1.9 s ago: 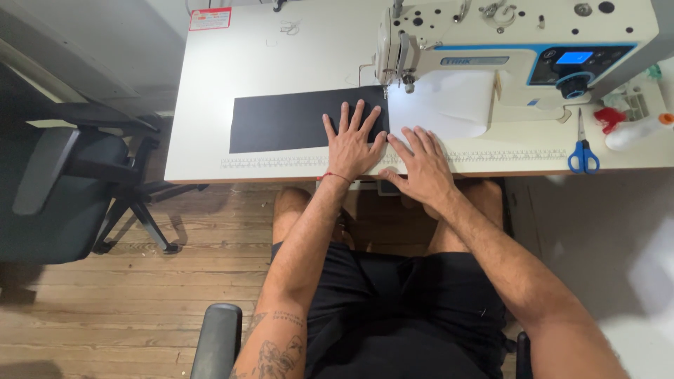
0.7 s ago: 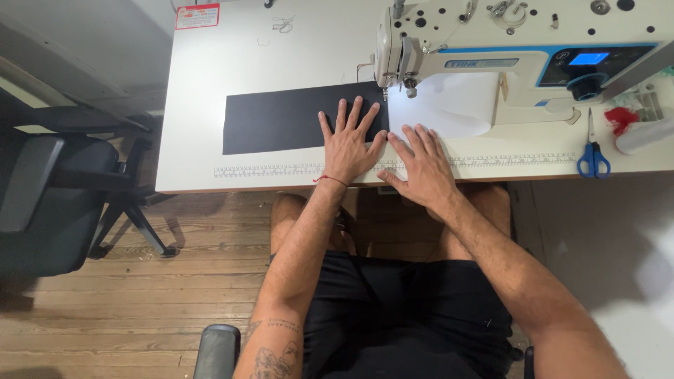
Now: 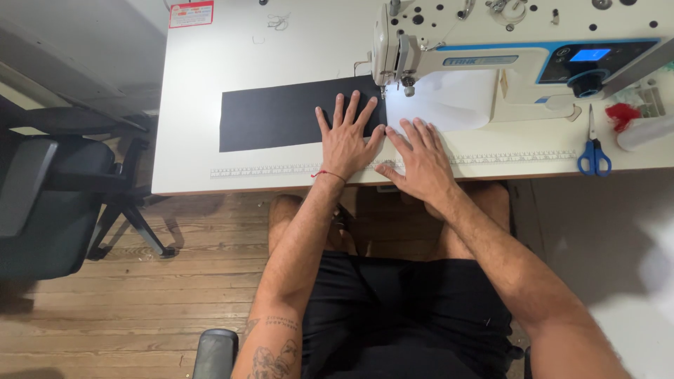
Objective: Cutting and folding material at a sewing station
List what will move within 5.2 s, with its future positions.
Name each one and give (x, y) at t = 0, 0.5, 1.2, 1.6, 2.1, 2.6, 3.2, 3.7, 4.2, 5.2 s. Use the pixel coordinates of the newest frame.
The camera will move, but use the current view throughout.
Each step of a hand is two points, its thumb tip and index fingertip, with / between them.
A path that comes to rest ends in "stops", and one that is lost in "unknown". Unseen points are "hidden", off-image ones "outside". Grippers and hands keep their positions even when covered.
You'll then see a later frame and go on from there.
black and white fabric strip: (383, 104) (383, 103) (383, 101) (383, 98) (382, 95) (382, 93) (380, 88) (376, 86) (377, 84) (373, 75)
left hand: (383, 128)/(376, 100) (383, 125)/(375, 97) (382, 120)/(378, 92) (382, 117)/(378, 88) (383, 112)/(378, 82) (382, 109)/(376, 81) (371, 103)/(372, 78) (369, 102)/(374, 71) (371, 102)/(378, 88) (373, 96)/(376, 87)
right hand: (374, 169)/(387, 130) (373, 165)/(386, 127) (375, 162)/(390, 121) (376, 157)/(389, 117) (374, 154)/(388, 113) (375, 149)/(387, 110) (377, 144)/(390, 106) (376, 142)/(389, 103) (378, 141)/(391, 101) (505, 136)/(527, 112)

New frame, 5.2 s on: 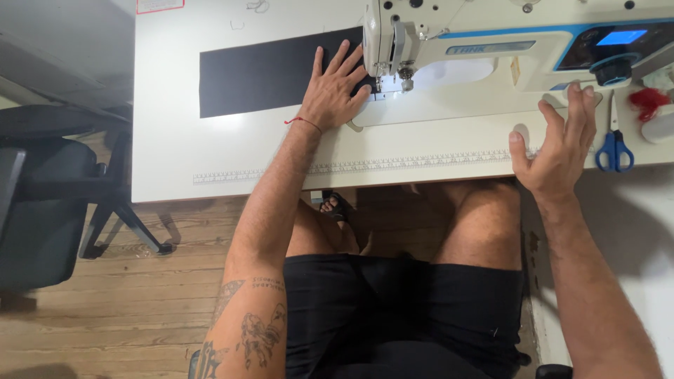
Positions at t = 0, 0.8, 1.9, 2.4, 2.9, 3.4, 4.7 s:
black and white fabric strip: (366, 61) (364, 57) (363, 53) (363, 52) (361, 50) (357, 47) (275, 64)
left hand: (367, 86)/(369, 75) (367, 82)/(371, 66) (366, 80)/(370, 59) (365, 79)/(369, 53) (366, 77)/(365, 50) (363, 79)/(354, 49) (287, 86)/(264, 74)
right hand: (516, 133)/(542, 103) (518, 135)/(543, 107) (523, 135)/(545, 111) (528, 135)/(542, 118) (517, 133)/(548, 101) (506, 137)/(543, 100) unknown

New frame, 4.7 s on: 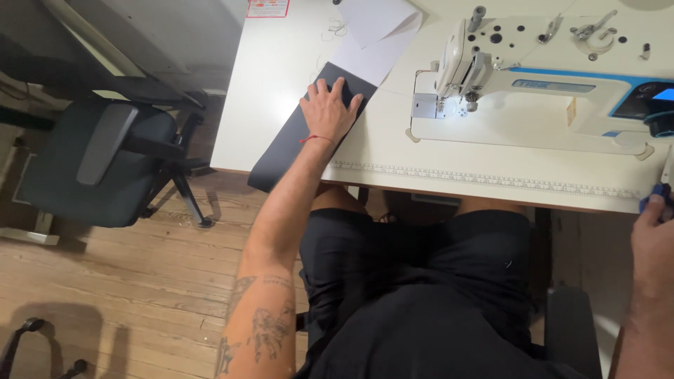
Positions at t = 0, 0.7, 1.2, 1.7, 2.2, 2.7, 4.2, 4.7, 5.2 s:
black and white fabric strip: (352, 76) (354, 83) (354, 83) (358, 84) (353, 86) (346, 92) (284, 134) (283, 183) (207, 245)
blue-handled scissors: hidden hidden (455, 217) (397, 158) (376, 133) (375, 126) (406, 144) (372, 130) (372, 130)
left hand: (359, 95)/(341, 82) (315, 65)/(311, 66) (311, 77)/(313, 68) (336, 67)/(321, 57) (353, 75)/(336, 81) (347, 75)/(337, 86) (233, 107)/(265, 108) (186, 163)/(194, 196) (172, 289)/(131, 268)

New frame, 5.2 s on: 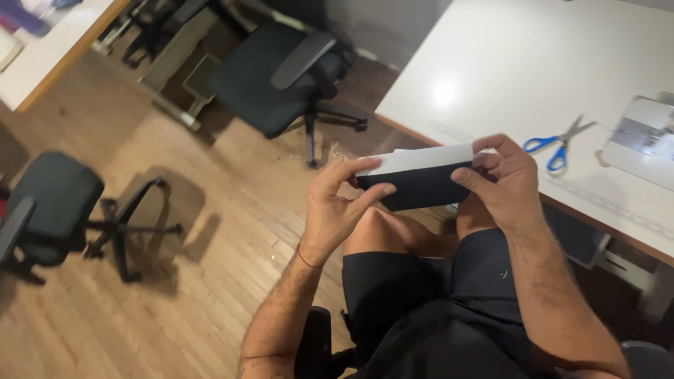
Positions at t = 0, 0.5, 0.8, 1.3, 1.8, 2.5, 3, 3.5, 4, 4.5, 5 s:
black and white fabric strip: (416, 173) (317, 255) (238, 328) outside outside outside outside outside outside outside outside
left hand: (397, 192)/(379, 160) (293, 275)/(280, 266) (242, 347)/(202, 346) outside outside outside outside outside outside outside outside
right hand: (455, 175)/(470, 152) (323, 258)/(308, 214) (269, 318)/(227, 302) outside outside outside outside outside outside outside outside

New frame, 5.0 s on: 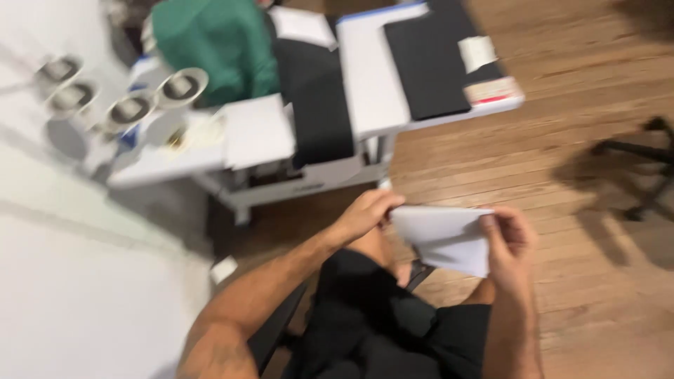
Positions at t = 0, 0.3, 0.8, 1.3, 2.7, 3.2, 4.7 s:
black and white fabric strip: (442, 234) (443, 231) (428, 218) (463, 158) (451, 190) (444, 234) outside
left hand: (401, 195)/(400, 213) (419, 225)/(414, 244) (406, 211)/(418, 203) (436, 111)/(429, 74) (424, 164)/(403, 119) (481, 170)/(494, 167) outside
right hand: (484, 216)/(486, 211) (488, 217)/(488, 209) (474, 219)/(472, 211) (479, 191)/(475, 183) (495, 112)/(484, 119) (525, 105)/(507, 112) outside

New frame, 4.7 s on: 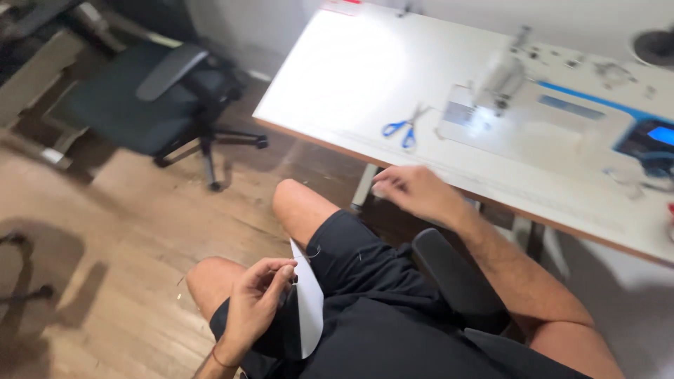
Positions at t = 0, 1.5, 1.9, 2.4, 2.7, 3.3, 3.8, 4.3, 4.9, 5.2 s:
black and white fabric strip: (298, 303) (286, 287) (271, 359) outside outside (246, 286) (196, 303) (190, 314) (194, 305) (191, 304)
blue-handled scissors: (406, 126) (368, 131) (252, 277) (72, 370) hidden (196, 209) (233, 211) (210, 252) (205, 253) (202, 255)
left hand: (289, 268)/(296, 266) (260, 256)/(261, 249) (219, 294)/(220, 286) outside unknown
right hand: (376, 188)/(375, 185) (361, 156)/(368, 153) (274, 311)/(238, 272) (149, 359)/(80, 326) outside (226, 221)/(226, 204) (267, 208)/(257, 200) (248, 242)/(223, 227) (240, 243)/(213, 225) (240, 246)/(215, 228)

